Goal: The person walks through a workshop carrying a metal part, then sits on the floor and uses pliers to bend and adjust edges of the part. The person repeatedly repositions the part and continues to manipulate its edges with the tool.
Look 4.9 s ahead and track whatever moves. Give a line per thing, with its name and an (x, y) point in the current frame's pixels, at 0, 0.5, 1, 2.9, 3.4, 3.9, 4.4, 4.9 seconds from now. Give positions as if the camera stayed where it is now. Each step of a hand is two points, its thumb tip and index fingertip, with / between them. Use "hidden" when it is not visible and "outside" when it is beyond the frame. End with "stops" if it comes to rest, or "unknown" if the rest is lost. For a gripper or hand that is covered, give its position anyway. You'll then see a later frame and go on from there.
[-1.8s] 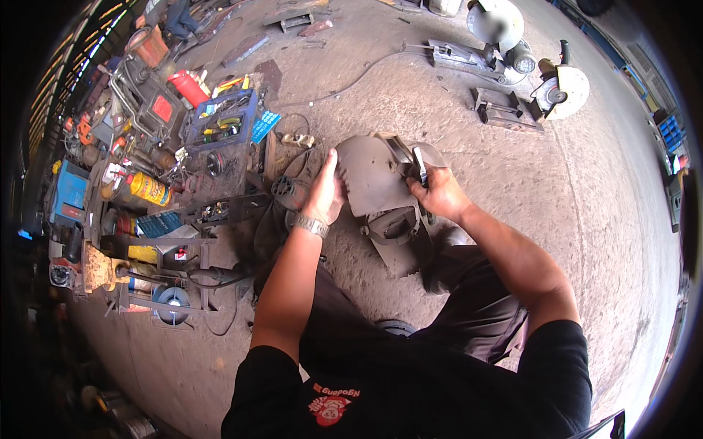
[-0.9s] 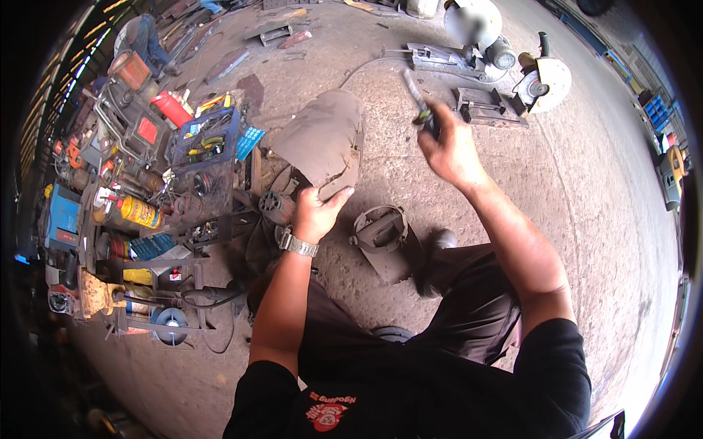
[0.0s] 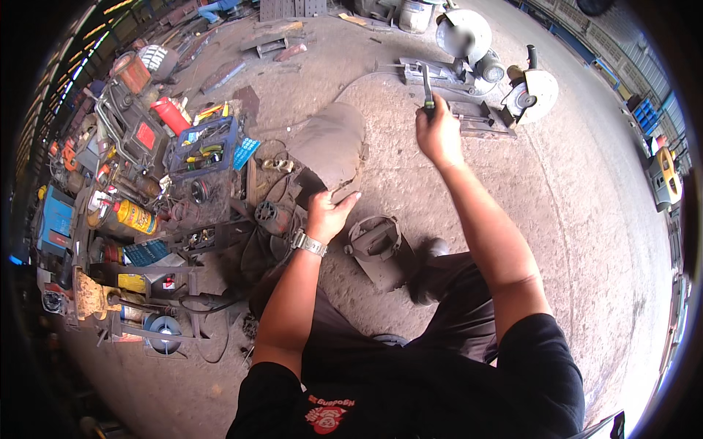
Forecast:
worn gray welding mask shell: (330, 145) (332, 151) (349, 163) (380, 157) (374, 156) (368, 153) (324, 136) (338, 165)
pliers with black and green handles: (428, 99) (396, 147) (441, 132) hidden hidden (425, 165) (417, 177) (370, 224)
left hand: (356, 193)/(353, 188) (366, 191)/(361, 183) (384, 199)/(377, 191) (392, 220)/(389, 207) (392, 221)/(390, 205) (393, 220)/(392, 204) (350, 176)/(349, 173) (278, 162)/(294, 154)
right hand: (414, 122)/(417, 106) (401, 166)/(404, 137) (415, 170)/(430, 138) (416, 180)/(403, 173) (412, 180)/(402, 168) (414, 178)/(410, 169) (406, 190)/(403, 182) (369, 242)/(369, 235)

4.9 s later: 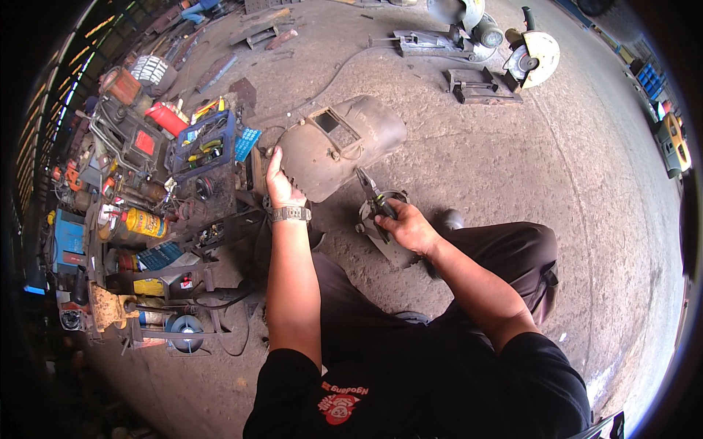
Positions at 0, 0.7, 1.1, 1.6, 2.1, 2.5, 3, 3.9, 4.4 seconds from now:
worn gray welding mask shell: (338, 143) (345, 144) (367, 163) (365, 154) (368, 153) (372, 164) (371, 143) (334, 158) (371, 159)
pliers with black and green handles: (378, 200) (379, 189) (379, 177) (381, 189) (379, 206) (383, 209) (376, 185) (375, 203) (384, 214)
left hand: (275, 147)/(292, 137) (281, 145)/(299, 140) (307, 160)/(327, 164) (295, 158)/(307, 175) (300, 153)/(305, 174) (303, 146)/(307, 161) (302, 161)/(317, 167) (303, 143)/(301, 149) (349, 149)/(338, 149)
right hand: (378, 219)/(377, 211) (376, 213)/(378, 204) (384, 201)/(390, 186) (394, 210)/(394, 186) (393, 225)/(391, 208) (398, 227)/(394, 210) (373, 202)/(379, 196) (380, 218)/(388, 221) (382, 226)/(388, 230)

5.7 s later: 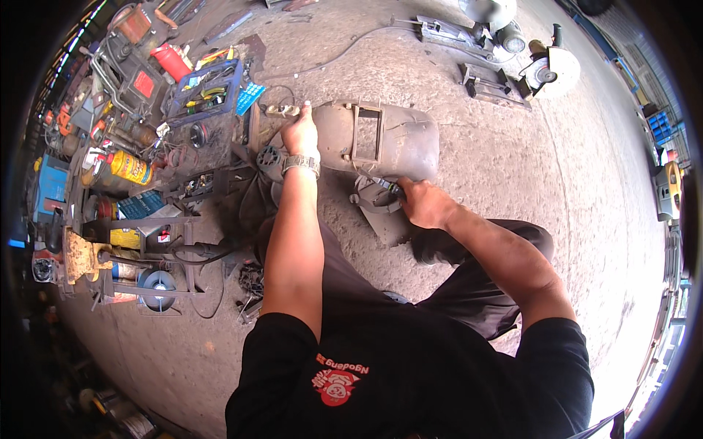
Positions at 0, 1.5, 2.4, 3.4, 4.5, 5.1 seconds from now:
worn gray welding mask shell: (375, 139) (385, 139) (381, 150) (380, 151) (391, 151) (374, 146)
left hand: (305, 102)/(311, 118) (351, 94)/(341, 114) (351, 100)/(339, 119) (351, 102)/(341, 121) (391, 114)/(374, 124) (353, 101)/(344, 115)
right hand: (408, 199)/(406, 185) (420, 196)/(418, 191) (405, 213)/(409, 205) (412, 206)/(413, 199) (409, 214)/(406, 204) (398, 209)/(397, 199)

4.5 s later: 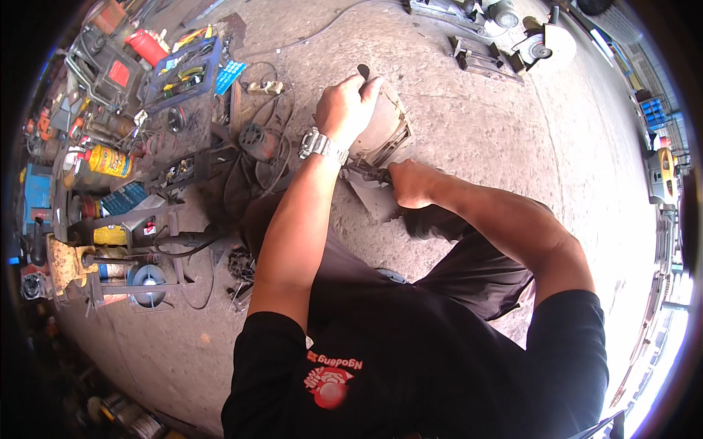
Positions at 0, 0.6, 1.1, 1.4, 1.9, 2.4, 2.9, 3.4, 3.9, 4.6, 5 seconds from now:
worn gray welding mask shell: (382, 121) (363, 117) (376, 112) (364, 105) (401, 125) (403, 136) (394, 92) (384, 90) (377, 86) stops
pliers with black and green handles: (379, 175) (372, 166) (379, 158) (415, 155) (448, 140) (439, 140) (464, 84) (475, 85) (488, 74) (443, 101) (434, 104)
left hand: (381, 81)/(362, 93) (339, 69)/(328, 85) (330, 69)/(326, 86) (322, 68)/(316, 87) (371, 89)/(370, 106) (378, 104)/(378, 113) (380, 97)/(372, 111) (374, 94)/(365, 109) (365, 90)/(357, 106) stops
right hand: (403, 187)/(398, 177) (390, 183)/(388, 172) (403, 171)/(398, 157) (414, 172)/(411, 167) (433, 152)/(433, 144) (433, 160)/(435, 139) (467, 110)/(479, 79) (472, 110)/(477, 88) (473, 104)/(478, 82) (452, 128)/(450, 113) (462, 108)/(460, 92)

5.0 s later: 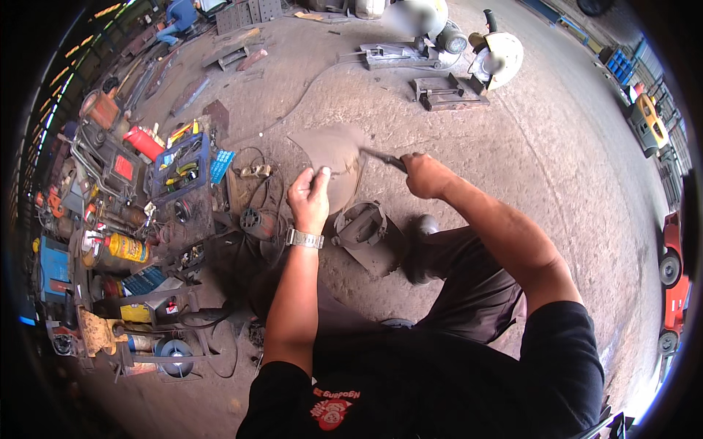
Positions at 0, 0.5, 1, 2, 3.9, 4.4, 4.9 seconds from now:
worn gray welding mask shell: (334, 162) (330, 161) (322, 166) (356, 162) (318, 167) (340, 170) (346, 167)
pliers with black and green handles: (392, 161) (406, 140) (405, 171) (378, 152) (390, 149) (393, 123) (402, 137)
left hand: (325, 167)/(320, 185) (320, 169)/(314, 187) (281, 163)/(286, 165) (320, 170)/(297, 170) (266, 178)/(270, 185) (281, 174)/(302, 165) (301, 176)/(312, 168)
right hand: (416, 157)/(412, 142) (414, 162)/(410, 147) (396, 198)/(398, 187) (362, 167)/(362, 158) (384, 163)/(384, 162) (383, 151)/(384, 136) (395, 161)/(399, 143)

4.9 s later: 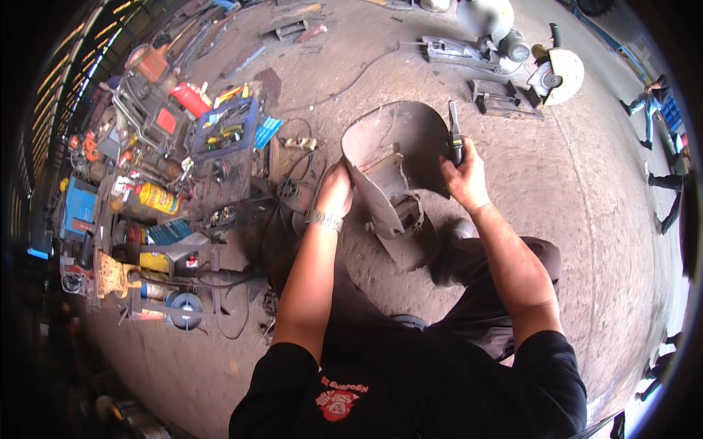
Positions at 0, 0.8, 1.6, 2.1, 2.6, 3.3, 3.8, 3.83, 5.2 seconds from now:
worn gray welding mask shell: (393, 156) (375, 166) (406, 189) (381, 172) (379, 168) (381, 181) (369, 171) (369, 170) (377, 171)
pliers with black and green handles: (455, 136) (447, 138) (438, 164) (432, 161) (443, 160) (431, 165) (428, 163) (428, 162) (444, 157)
left hand: (347, 157)/(360, 150) (370, 160)/(371, 155) (400, 182)/(402, 174) (399, 183)/(395, 169) (392, 165)/(396, 164) (399, 184)/(395, 178) (395, 184)/(390, 171) (394, 184)/(390, 171) (404, 181)/(403, 178)
right hand: (444, 158)/(451, 141) (419, 160)/(430, 151) (428, 188)/(445, 171) (414, 188)/(439, 174) (418, 185)/(444, 167) (409, 187)/(439, 169) (405, 188)/(434, 174) (405, 188)/(433, 173) (421, 170)/(439, 169)

